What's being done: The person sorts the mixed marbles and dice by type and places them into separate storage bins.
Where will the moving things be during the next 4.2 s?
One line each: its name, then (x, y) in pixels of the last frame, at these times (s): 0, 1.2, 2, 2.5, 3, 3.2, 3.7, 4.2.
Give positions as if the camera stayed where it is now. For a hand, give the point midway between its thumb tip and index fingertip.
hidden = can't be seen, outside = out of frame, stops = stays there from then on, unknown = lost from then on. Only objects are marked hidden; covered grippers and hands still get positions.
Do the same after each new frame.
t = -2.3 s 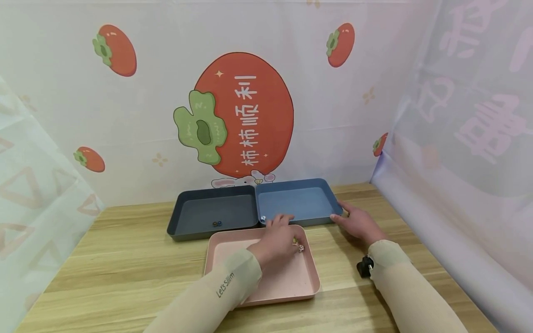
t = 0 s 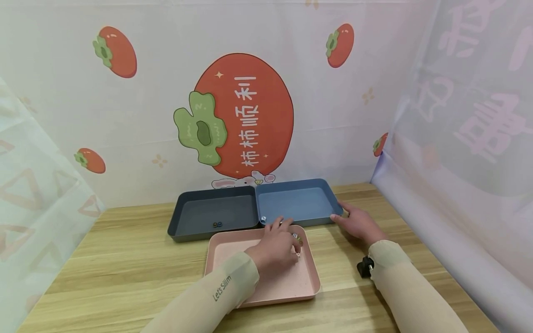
white die: (297, 255) (294, 228) (267, 196) stops
left hand: (299, 258) (293, 230) (266, 197) (264, 198) (260, 197) (263, 198) (289, 222) (291, 245)

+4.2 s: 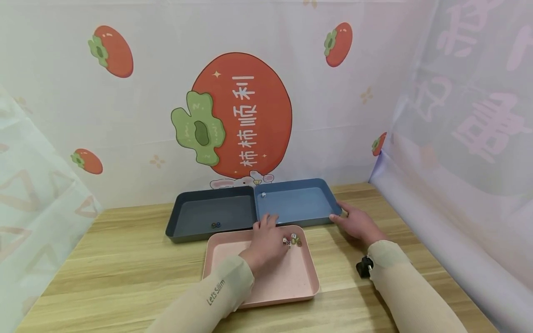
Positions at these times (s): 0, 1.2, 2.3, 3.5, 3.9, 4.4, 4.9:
white die: (288, 245) (285, 248) (287, 248) (271, 198) (264, 197) (301, 190) (301, 190)
left hand: (290, 245) (286, 252) (289, 252) (271, 202) (264, 201) (266, 206) (269, 207)

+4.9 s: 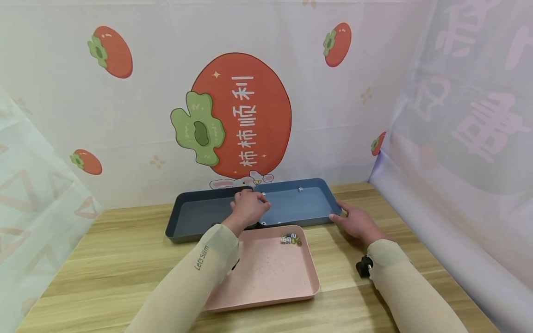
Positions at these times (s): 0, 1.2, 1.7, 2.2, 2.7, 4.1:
dark marble: hidden hidden hidden hidden (297, 246) (203, 204)
left hand: (269, 207) (299, 246) (300, 252) (303, 256) (299, 252) (207, 209)

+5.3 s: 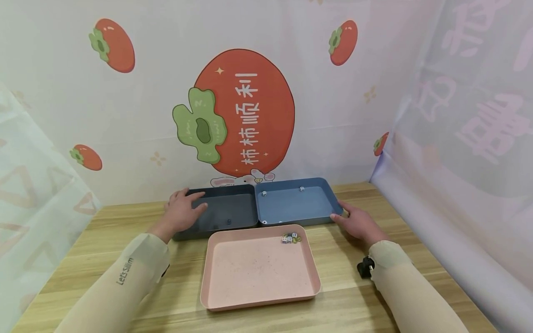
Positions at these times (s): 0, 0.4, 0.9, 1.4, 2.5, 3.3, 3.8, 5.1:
left hand: (203, 200) (203, 193) (233, 186) (282, 211) (299, 239) (298, 243) (298, 248) (300, 248)

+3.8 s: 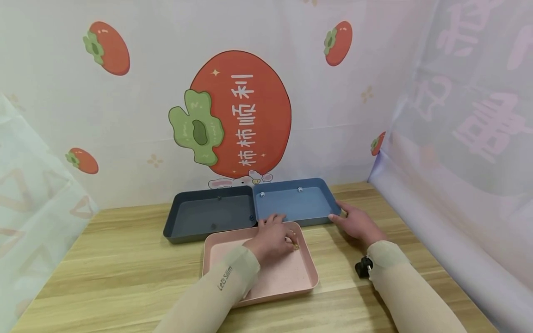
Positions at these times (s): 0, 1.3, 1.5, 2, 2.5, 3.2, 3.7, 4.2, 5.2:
yellow-green marble: (296, 246) (297, 245) (294, 238) (268, 206) (224, 197) (204, 198) (216, 223) stops
left hand: (296, 248) (298, 249) (295, 243) (268, 210) (224, 199) (203, 199) (201, 194) (205, 197) (261, 202)

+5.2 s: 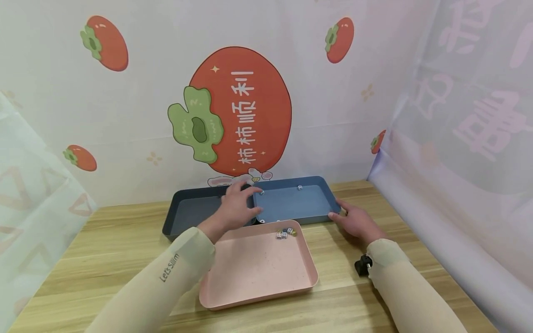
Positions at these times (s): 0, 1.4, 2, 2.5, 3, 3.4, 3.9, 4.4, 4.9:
white die: (279, 235) (278, 236) (277, 240) (276, 240) (276, 239) (277, 239) (279, 237) (278, 221) (269, 195)
left hand: (261, 201) (278, 241) (276, 244) (277, 243) (277, 242) (277, 242) (278, 240) (281, 223) (271, 196)

